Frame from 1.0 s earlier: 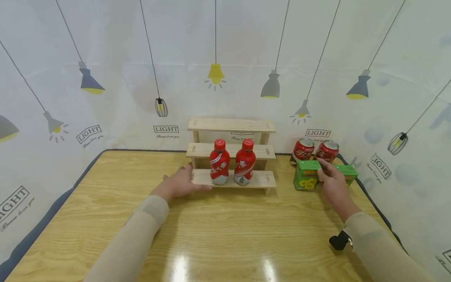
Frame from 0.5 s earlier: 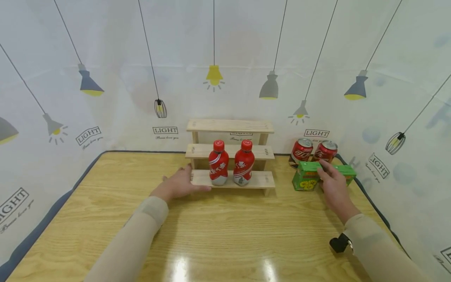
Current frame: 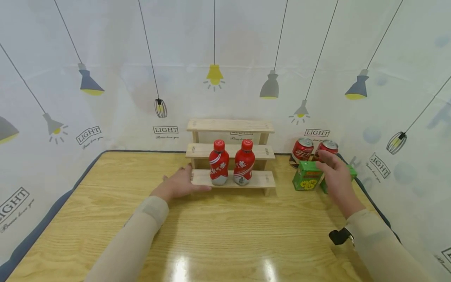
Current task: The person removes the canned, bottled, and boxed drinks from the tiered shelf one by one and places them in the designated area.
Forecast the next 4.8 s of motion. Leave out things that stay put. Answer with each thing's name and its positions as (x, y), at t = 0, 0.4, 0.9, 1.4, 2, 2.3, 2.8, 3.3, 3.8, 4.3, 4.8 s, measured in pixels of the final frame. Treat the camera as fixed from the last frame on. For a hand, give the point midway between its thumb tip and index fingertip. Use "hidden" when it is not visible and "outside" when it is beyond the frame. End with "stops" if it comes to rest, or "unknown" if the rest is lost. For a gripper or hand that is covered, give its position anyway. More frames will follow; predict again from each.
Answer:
red plastic drink bottle: (244, 164) (244, 164) (244, 164) (243, 163) (243, 163) (243, 163) (249, 168) (271, 178) (312, 184) (354, 192) (357, 198)
right hand: (314, 152) (294, 143) (256, 152) (245, 155) (244, 155) (244, 155) (250, 160) (270, 172) (313, 176) (352, 183) (358, 188)

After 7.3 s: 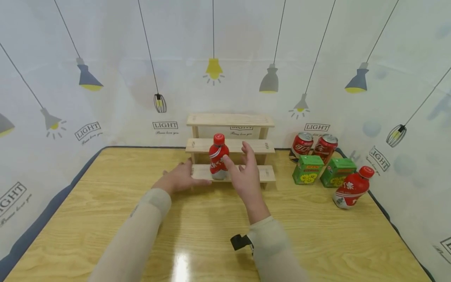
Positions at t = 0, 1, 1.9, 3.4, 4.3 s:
red plastic drink bottle: (218, 157) (219, 160) (232, 159) (284, 162) hidden
right hand: (235, 148) (220, 154) (233, 154) (284, 157) unknown

